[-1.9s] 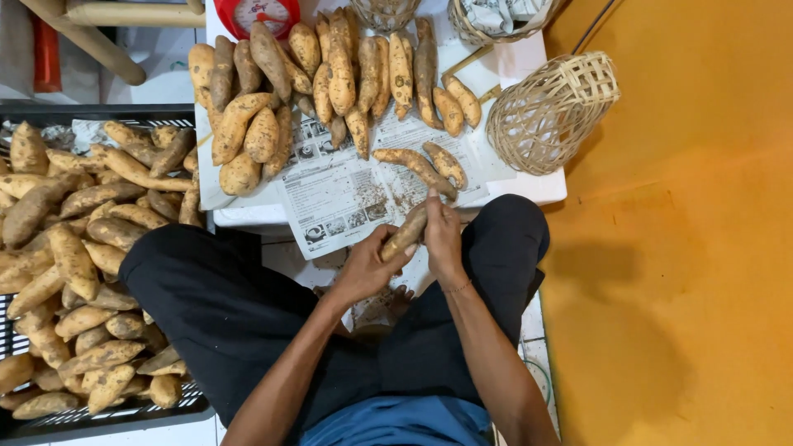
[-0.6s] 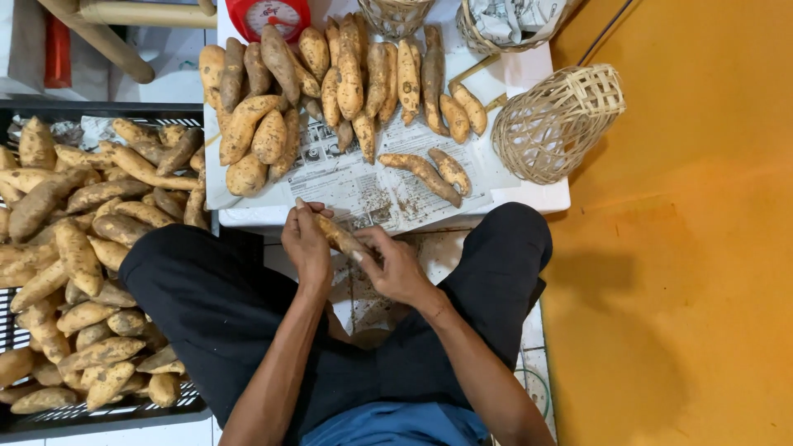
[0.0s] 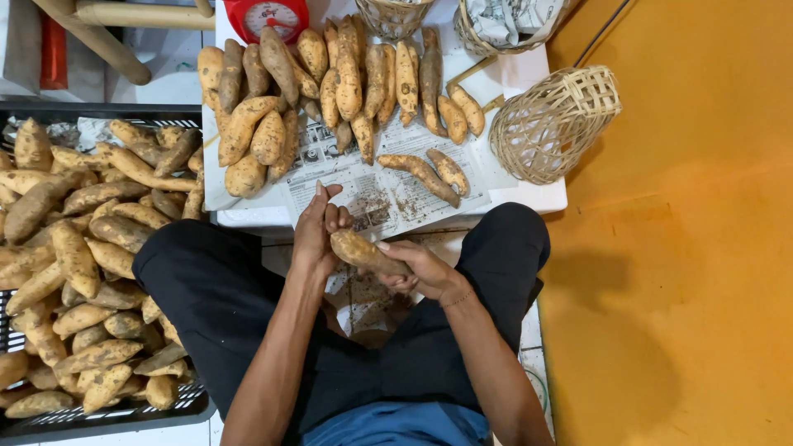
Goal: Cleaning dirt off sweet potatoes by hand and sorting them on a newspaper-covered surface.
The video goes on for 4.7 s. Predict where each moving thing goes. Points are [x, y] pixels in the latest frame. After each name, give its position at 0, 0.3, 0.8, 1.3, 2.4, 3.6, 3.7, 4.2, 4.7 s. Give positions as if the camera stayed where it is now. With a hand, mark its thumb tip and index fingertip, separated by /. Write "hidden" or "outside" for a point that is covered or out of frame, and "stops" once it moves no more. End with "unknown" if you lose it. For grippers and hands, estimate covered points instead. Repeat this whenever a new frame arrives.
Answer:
straight tan-brown sweet potato: [368, 255] [431, 167] [437, 75] [428, 84] stops
long curved sweet potato: [421, 171] [421, 171] [421, 171] [421, 171] [421, 171] [426, 171] [427, 172] [373, 208] [403, 219]
left hand: [315, 186]/[338, 187] [360, 229]/[354, 182] [377, 238]/[382, 200] [373, 218]/[378, 199] [341, 199]/[359, 165] [364, 220]/[369, 191] [365, 222]/[370, 198] [373, 207]/[379, 206] [405, 234]/[400, 227]
right hand: [378, 240]/[371, 267] [432, 170]/[432, 164] [433, 80]/[446, 86] [464, 90]/[454, 88] [395, 189]/[390, 155] [426, 184]/[424, 164] [426, 183]/[424, 166] [429, 179]/[419, 200] [417, 181]/[410, 207]

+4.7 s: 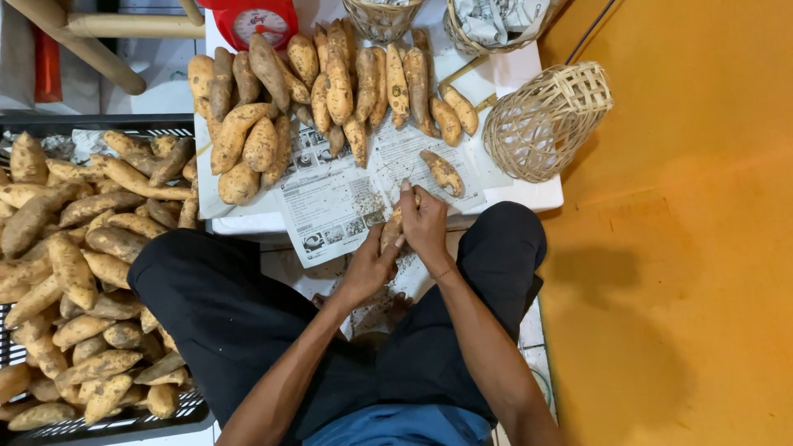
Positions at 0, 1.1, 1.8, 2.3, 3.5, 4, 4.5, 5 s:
long curved sweet potato: [395, 223] [410, 225] [404, 232] [411, 228] [390, 242] [384, 226] [381, 223] [374, 226]
left hand: [398, 238]/[393, 231] [409, 250]/[405, 241] [383, 227]/[403, 229] [399, 241]/[400, 236] [378, 228]/[394, 259] [364, 218]/[384, 234] [364, 222]/[378, 233] [357, 217]/[372, 230]
right hand: [408, 185]/[402, 212] [428, 177]/[415, 217] [419, 185]/[397, 208] [425, 179]/[404, 218] [418, 185]/[402, 217] [369, 214]/[391, 203] [368, 213]/[386, 194] [378, 208]/[388, 191]

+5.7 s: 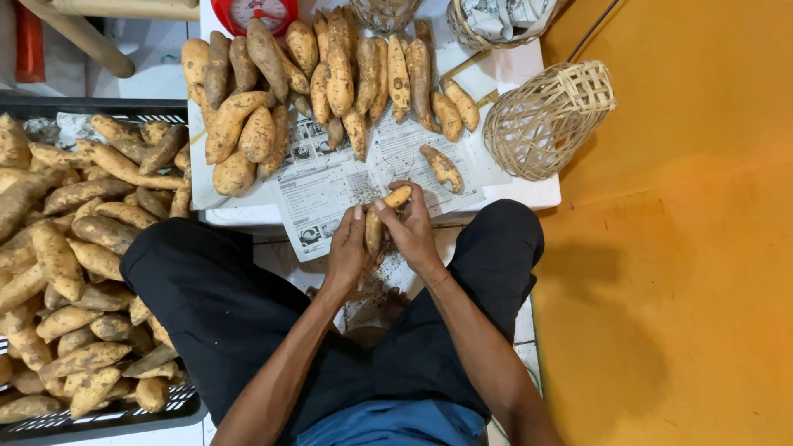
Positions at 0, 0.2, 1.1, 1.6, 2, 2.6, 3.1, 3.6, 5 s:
long curved sweet potato: [375, 221] [384, 220] [386, 215] [385, 211] [406, 226] [396, 218] [397, 226] [383, 234] [377, 231]
left hand: [357, 209]/[378, 212] [363, 211]/[375, 223] [391, 237]/[377, 210] [383, 235]/[377, 218] [406, 248]/[400, 235] [376, 220]/[393, 249] [379, 220]/[395, 242] [374, 219]/[389, 250] [367, 210]/[388, 228]
right hand: [374, 200]/[388, 184] [420, 180]/[396, 194] [375, 206]/[384, 195] [363, 213]/[380, 191] [425, 170]/[414, 196] [447, 172]/[414, 195] [415, 180]/[406, 202] [375, 207]/[383, 198] [386, 190]/[385, 201]

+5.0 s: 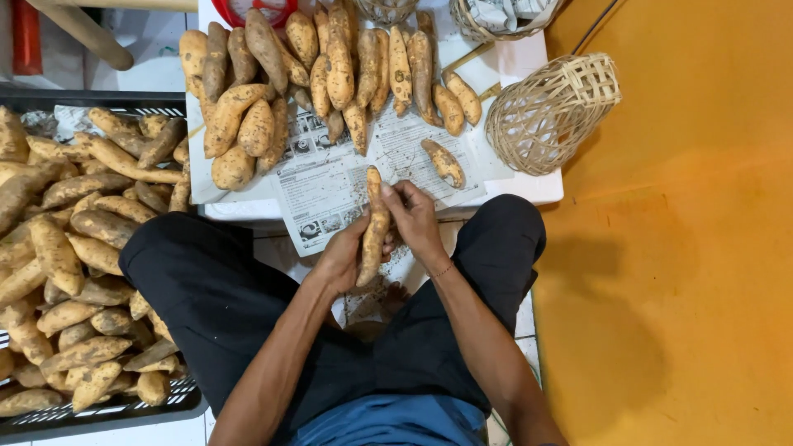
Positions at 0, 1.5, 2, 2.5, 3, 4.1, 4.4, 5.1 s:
long curved sweet potato: [375, 228] [390, 230] [356, 211] [392, 172] [353, 184] [414, 248] [407, 235] [387, 218]
left hand: [366, 206]/[387, 225] [367, 225]/[382, 249] [338, 199]/[353, 220] [304, 177]/[334, 192] [352, 198]/[367, 191] [408, 246]/[406, 280] [411, 263]/[398, 265] [385, 246]/[374, 237]
right hand: [385, 187]/[383, 197] [384, 186]/[385, 202] [377, 199]/[379, 196] [403, 192]/[403, 176] [392, 199]/[386, 229] [454, 175]/[450, 207] [421, 173]/[415, 187] [372, 200]/[376, 192]

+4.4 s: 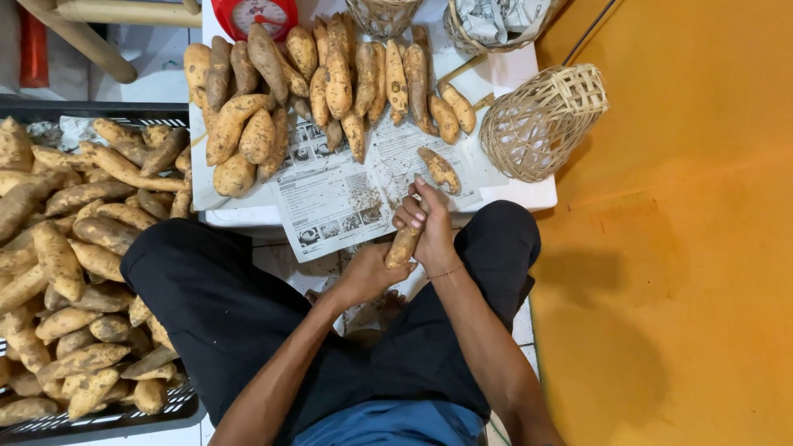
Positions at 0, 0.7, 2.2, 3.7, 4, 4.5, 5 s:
long curved sweet potato: [406, 239] [387, 222] [381, 224] [390, 227] [385, 221] [396, 229] [386, 217]
left hand: [411, 267]/[398, 269] [386, 250]/[374, 241] [358, 210]/[375, 261] [395, 233]/[401, 242] [392, 260]/[389, 236] [404, 261]/[389, 241] [386, 250]/[374, 237]
right hand: [421, 179]/[415, 193] [373, 205]/[377, 197] [427, 176]/[428, 167] [392, 189]/[380, 195] [366, 238]/[378, 189] [401, 186]/[399, 206] [372, 224]/[399, 176]

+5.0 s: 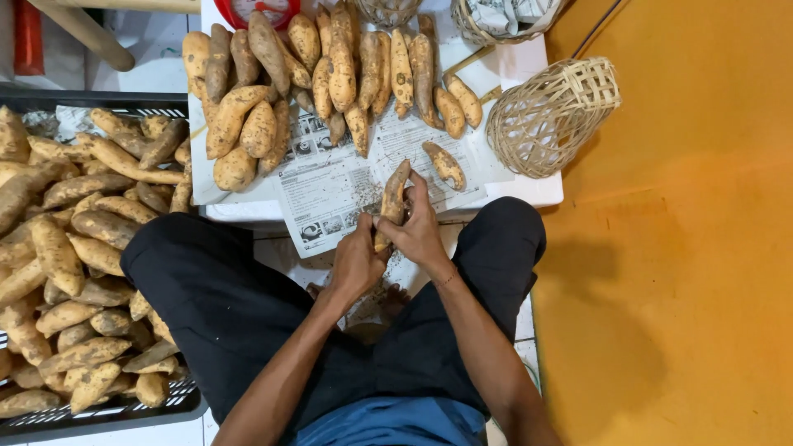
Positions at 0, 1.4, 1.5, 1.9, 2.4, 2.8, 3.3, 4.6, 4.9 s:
long curved sweet potato: [390, 212] [383, 224] [384, 227] [388, 226] [373, 220] [372, 218] [359, 209] [401, 232] [405, 234]
left hand: [390, 246]/[377, 232] [394, 235]/[390, 223] [395, 239]/[388, 227] [405, 238]/[389, 225] [386, 231]/[370, 216] [382, 227]/[365, 215] [342, 205]/[355, 213] [403, 252]/[401, 227] [411, 250]/[406, 234]
right hand: [377, 219]/[404, 171] [376, 207]/[397, 177] [384, 197]/[394, 189] [426, 176]/[405, 198] [398, 188]/[412, 175] [421, 184]/[413, 193] [401, 191]/[395, 176] [416, 185]/[423, 220] [424, 183]/[411, 216]

